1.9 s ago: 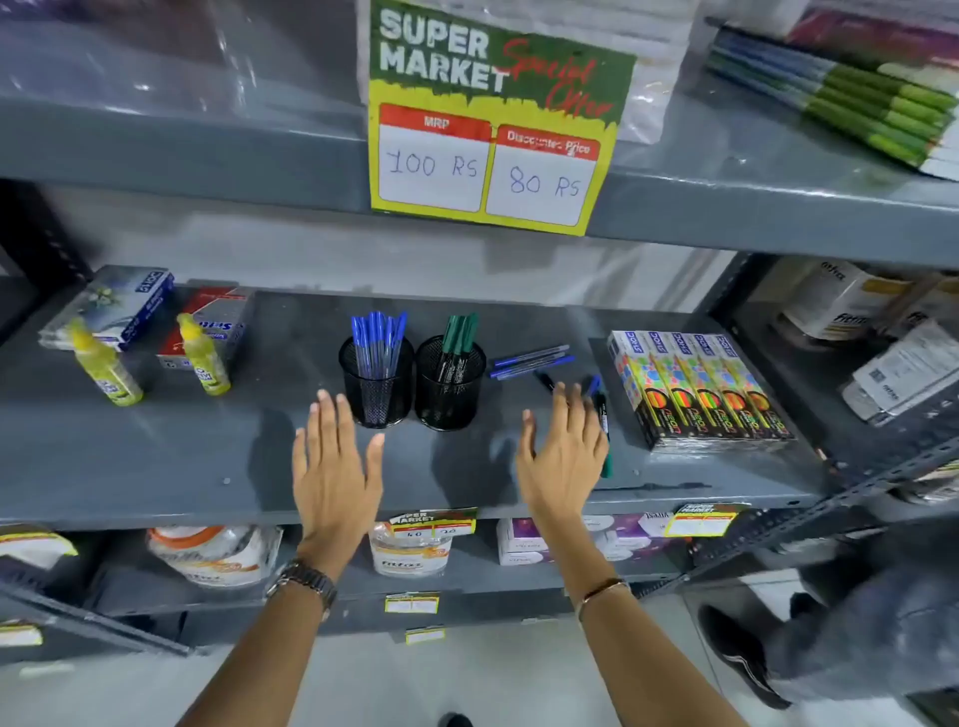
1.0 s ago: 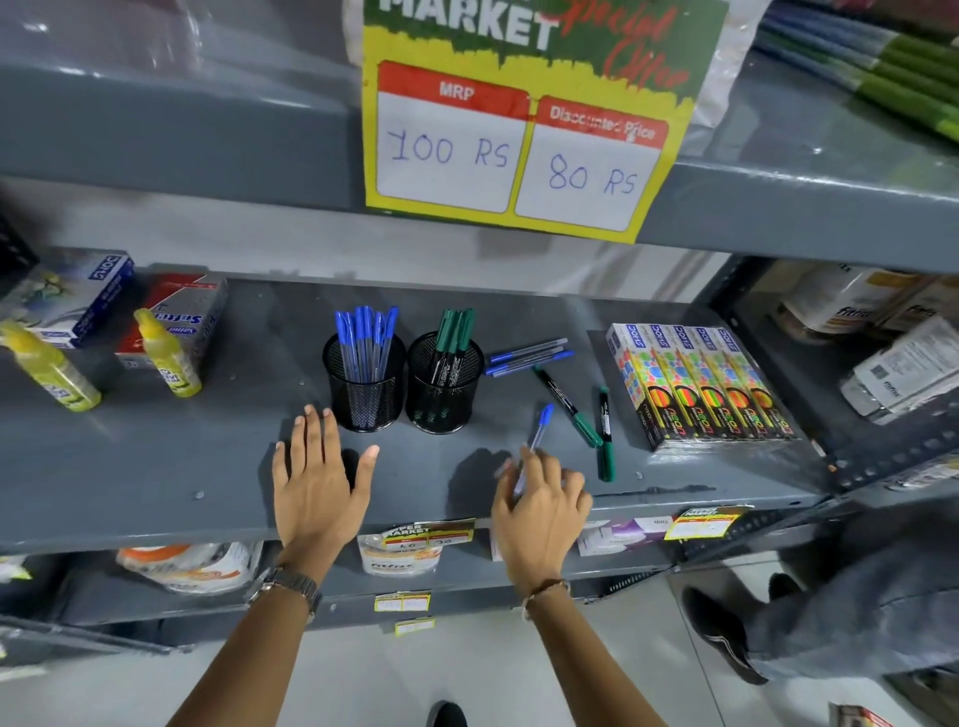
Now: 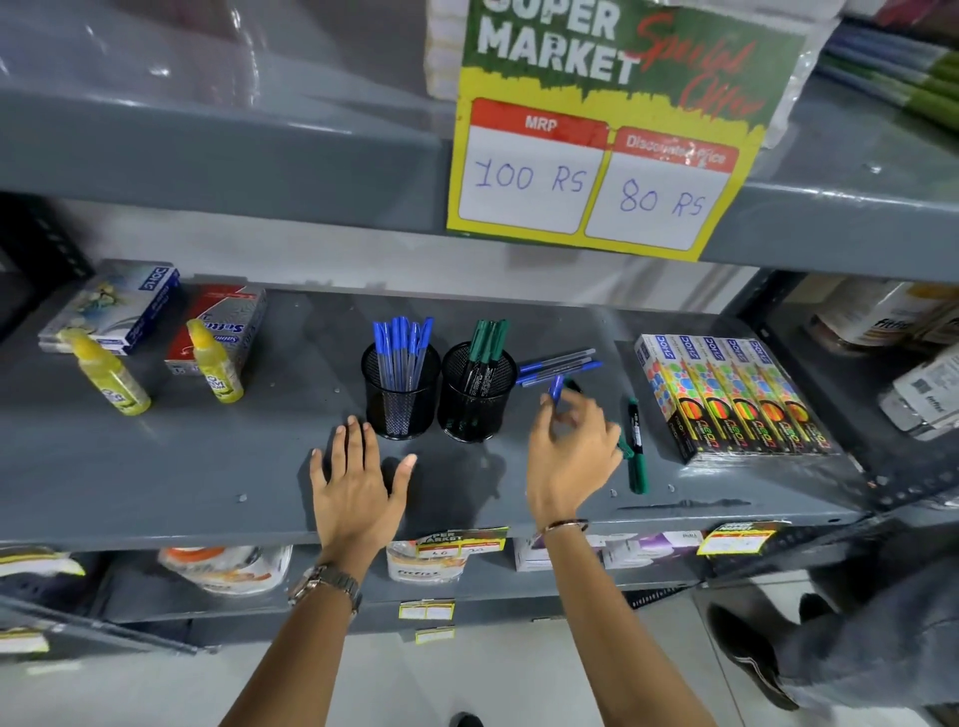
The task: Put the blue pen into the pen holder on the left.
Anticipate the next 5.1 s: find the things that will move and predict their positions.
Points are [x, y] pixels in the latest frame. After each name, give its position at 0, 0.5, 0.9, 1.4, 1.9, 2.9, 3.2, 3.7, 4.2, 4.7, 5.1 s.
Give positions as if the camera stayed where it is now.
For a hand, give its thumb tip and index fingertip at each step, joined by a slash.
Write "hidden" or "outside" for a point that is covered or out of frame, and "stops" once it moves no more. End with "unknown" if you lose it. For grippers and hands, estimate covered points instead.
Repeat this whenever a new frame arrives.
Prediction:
blue ballpoint pen: [553, 405] [424, 337] hidden hidden hidden hidden hidden hidden hidden hidden hidden
blue ballpoint pen: [562, 373] [562, 373] [562, 373] [564, 369] [552, 412] [560, 424] [524, 328] [420, 355] hidden hidden hidden
blue ballpoint pen: [557, 367] [557, 367] [557, 367] [557, 367] [557, 367] [557, 367] [557, 367] [557, 367] [556, 365] [555, 397] [565, 409]
right hand: [550, 394]/[560, 394] [425, 316]/[433, 317] [449, 330]/[463, 330] [527, 404]/[533, 386] [532, 464]/[532, 451] [571, 377]/[565, 375] [547, 258]/[551, 258] [423, 325]/[426, 319] [547, 373]/[556, 361] [553, 408]/[563, 399] [537, 413]/[542, 406]

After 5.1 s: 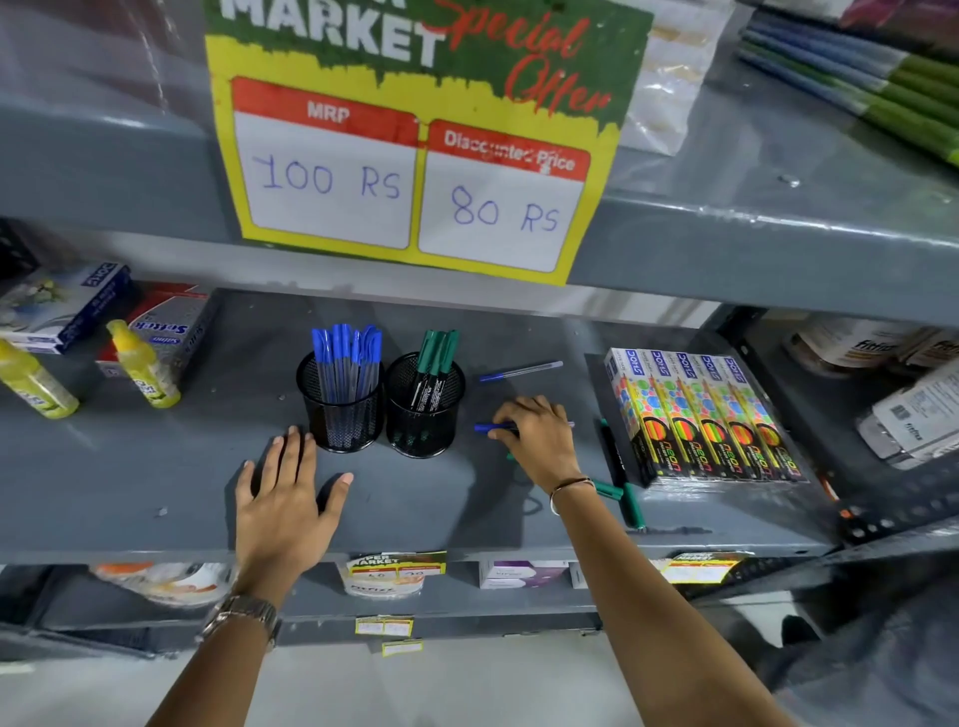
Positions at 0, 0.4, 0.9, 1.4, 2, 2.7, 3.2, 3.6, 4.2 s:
blue ballpoint pen: [521, 426] [518, 366] [325, 344] [349, 375] hidden hidden hidden hidden hidden
blue ballpoint pen: [521, 370] [521, 370] [521, 370] [521, 370] [518, 372] [534, 420] [510, 346] [338, 334] [357, 367]
right hand: [492, 430]/[499, 422] [505, 359]/[513, 360] [322, 314]/[338, 319] [347, 354]/[362, 354] [495, 386]/[505, 359] [503, 427]/[501, 419] [517, 312]/[527, 310] [341, 290]/[353, 294] [347, 347]/[362, 334]

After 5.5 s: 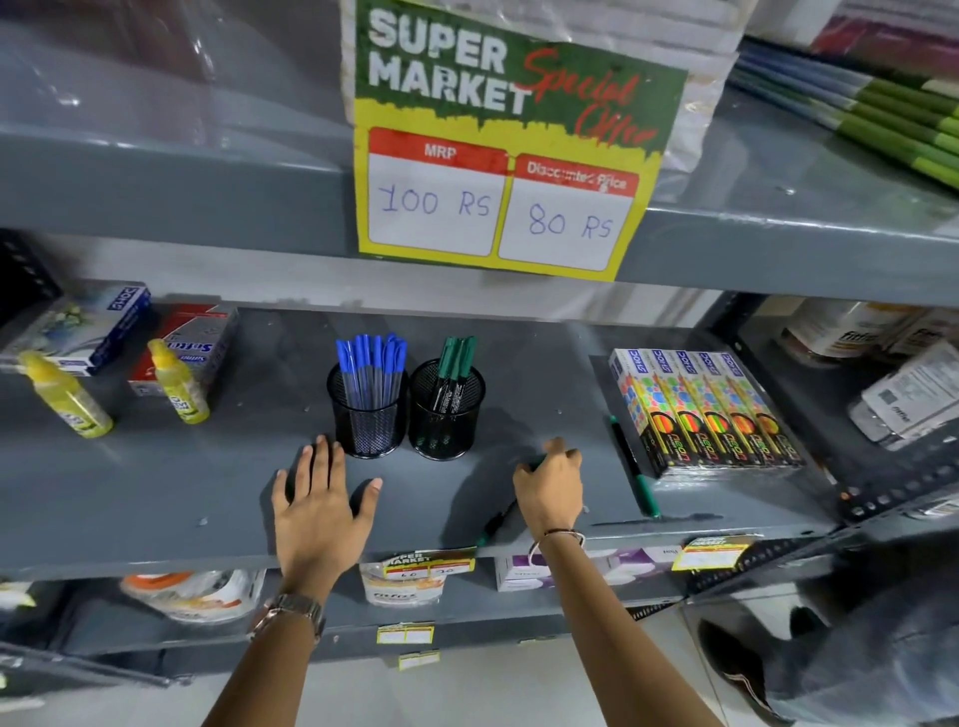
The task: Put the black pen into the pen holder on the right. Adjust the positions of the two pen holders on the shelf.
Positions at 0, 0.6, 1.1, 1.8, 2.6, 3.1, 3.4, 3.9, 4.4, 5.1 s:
black pen with green cap: [517, 499] [476, 337] [457, 380] hidden hidden hidden hidden hidden hidden hidden
black pen with green cap: [632, 466] [632, 466] [632, 466] [619, 457] [509, 408] [444, 364] [435, 379] hidden hidden hidden
black mesh holder with blue pens: [367, 411] [367, 411] [367, 411] [367, 411] [367, 411] [367, 411] [367, 411] [367, 411] [368, 411] [373, 478]
black mesh holder with green-capped pens: [445, 412] [445, 412] [445, 412] [445, 412] [445, 412] [445, 412] [445, 412] [445, 412] [445, 412] [463, 478]
left hand: [373, 480]/[332, 454] [372, 478]/[331, 447] [371, 478]/[331, 452] [372, 480]/[331, 456] [373, 478]/[333, 452] [373, 477]/[333, 455] [373, 476]/[333, 454] [375, 474]/[332, 447] [389, 424]/[345, 360] [395, 503]/[346, 426]
right hand: [530, 468]/[544, 458] [492, 304]/[516, 291] [464, 357]/[484, 345] [597, 489]/[600, 471] [516, 365]/[526, 348] [447, 340]/[461, 332] [453, 354]/[462, 347] [452, 376]/[487, 351] [415, 415]/[463, 379] [429, 492]/[487, 440]

